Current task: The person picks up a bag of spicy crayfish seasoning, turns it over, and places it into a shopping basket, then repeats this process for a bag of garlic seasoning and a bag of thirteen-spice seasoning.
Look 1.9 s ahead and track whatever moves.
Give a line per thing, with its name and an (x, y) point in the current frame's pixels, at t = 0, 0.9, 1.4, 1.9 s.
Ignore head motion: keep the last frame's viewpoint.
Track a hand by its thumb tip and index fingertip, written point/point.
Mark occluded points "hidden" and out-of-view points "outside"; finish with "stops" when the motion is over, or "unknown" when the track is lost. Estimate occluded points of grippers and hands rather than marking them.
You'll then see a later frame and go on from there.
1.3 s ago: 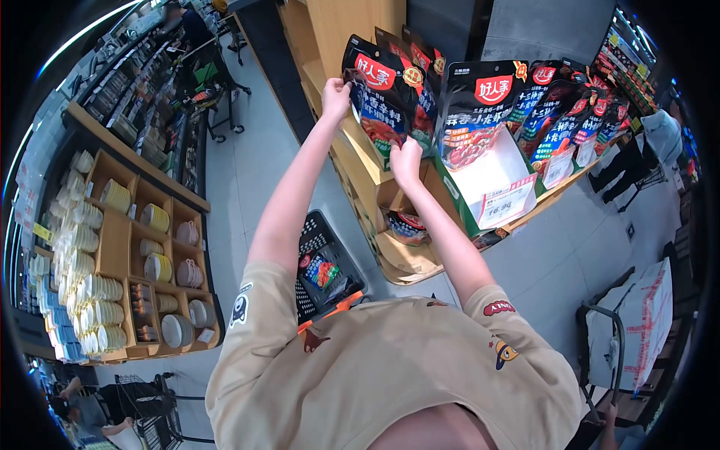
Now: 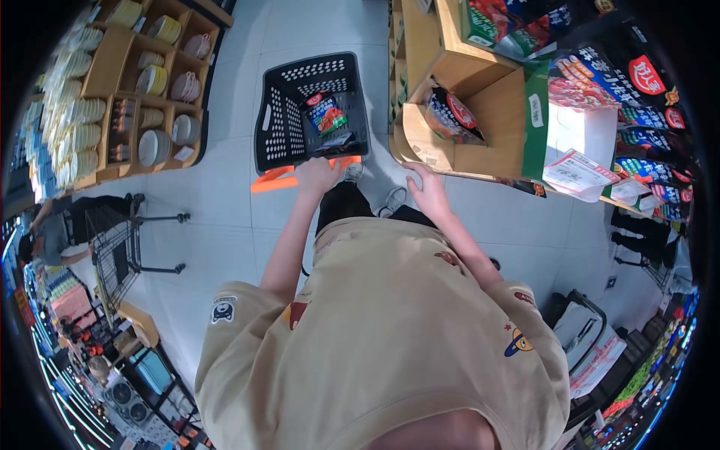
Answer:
black shopping basket with orange handle: (312, 116) (287, 171) (304, 171) (320, 194)
seasoning bag with blue-white back label: (336, 141) (336, 141) (336, 141) (295, 164)
left hand: (338, 161)/(322, 171) (320, 248)/(311, 253) (286, 242)/(281, 247) (284, 240)/(279, 246)
right hand: (411, 179)/(408, 165) (346, 213)/(345, 209) (334, 192)/(334, 191) (332, 197)/(335, 194)

